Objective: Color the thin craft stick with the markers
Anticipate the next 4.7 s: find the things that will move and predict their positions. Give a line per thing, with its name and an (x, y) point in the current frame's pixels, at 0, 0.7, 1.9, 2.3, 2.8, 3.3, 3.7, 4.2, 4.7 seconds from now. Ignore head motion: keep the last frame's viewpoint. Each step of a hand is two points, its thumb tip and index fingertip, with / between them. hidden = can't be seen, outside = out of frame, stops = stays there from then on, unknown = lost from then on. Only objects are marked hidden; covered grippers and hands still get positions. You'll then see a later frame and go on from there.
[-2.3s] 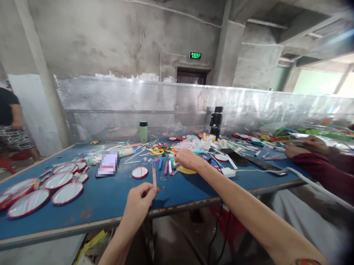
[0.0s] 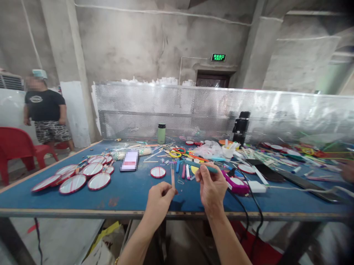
teal marker: (208, 169) (198, 178) (194, 179) stops
right hand: (202, 165)/(202, 166) (199, 175)/(198, 177) (192, 178)/(191, 177) (191, 179)/(191, 178) (192, 179)/(192, 179) (191, 180)/(191, 179) stops

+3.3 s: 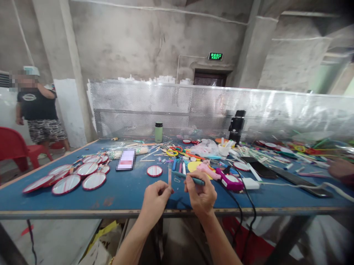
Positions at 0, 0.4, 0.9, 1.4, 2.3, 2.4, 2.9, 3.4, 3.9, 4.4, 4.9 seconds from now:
thin wooden craft stick: (170, 177) (169, 176) (169, 177) (170, 176) (169, 177) (169, 177) (166, 174) (163, 172) stops
teal marker: (190, 178) (189, 179) (189, 179) (189, 178) (189, 179) (189, 179) (191, 183) (191, 170) (185, 174) (183, 177) (181, 179)
left hand: (171, 187)/(173, 195) (171, 187)/(173, 195) (171, 187)/(173, 195) (171, 187)/(172, 195) (171, 188)/(172, 195) (171, 188)/(173, 196) (171, 183)/(172, 190) (171, 180)/(169, 186) stops
right hand: (187, 178)/(187, 177) (187, 179)/(186, 178) (187, 179)/(186, 179) (187, 178)/(185, 178) (187, 178)/(187, 178) (187, 178)/(187, 177) (189, 183)/(190, 181) (191, 169)/(191, 169) (184, 173)/(183, 171) (182, 176)/(182, 175) (180, 180)/(180, 178)

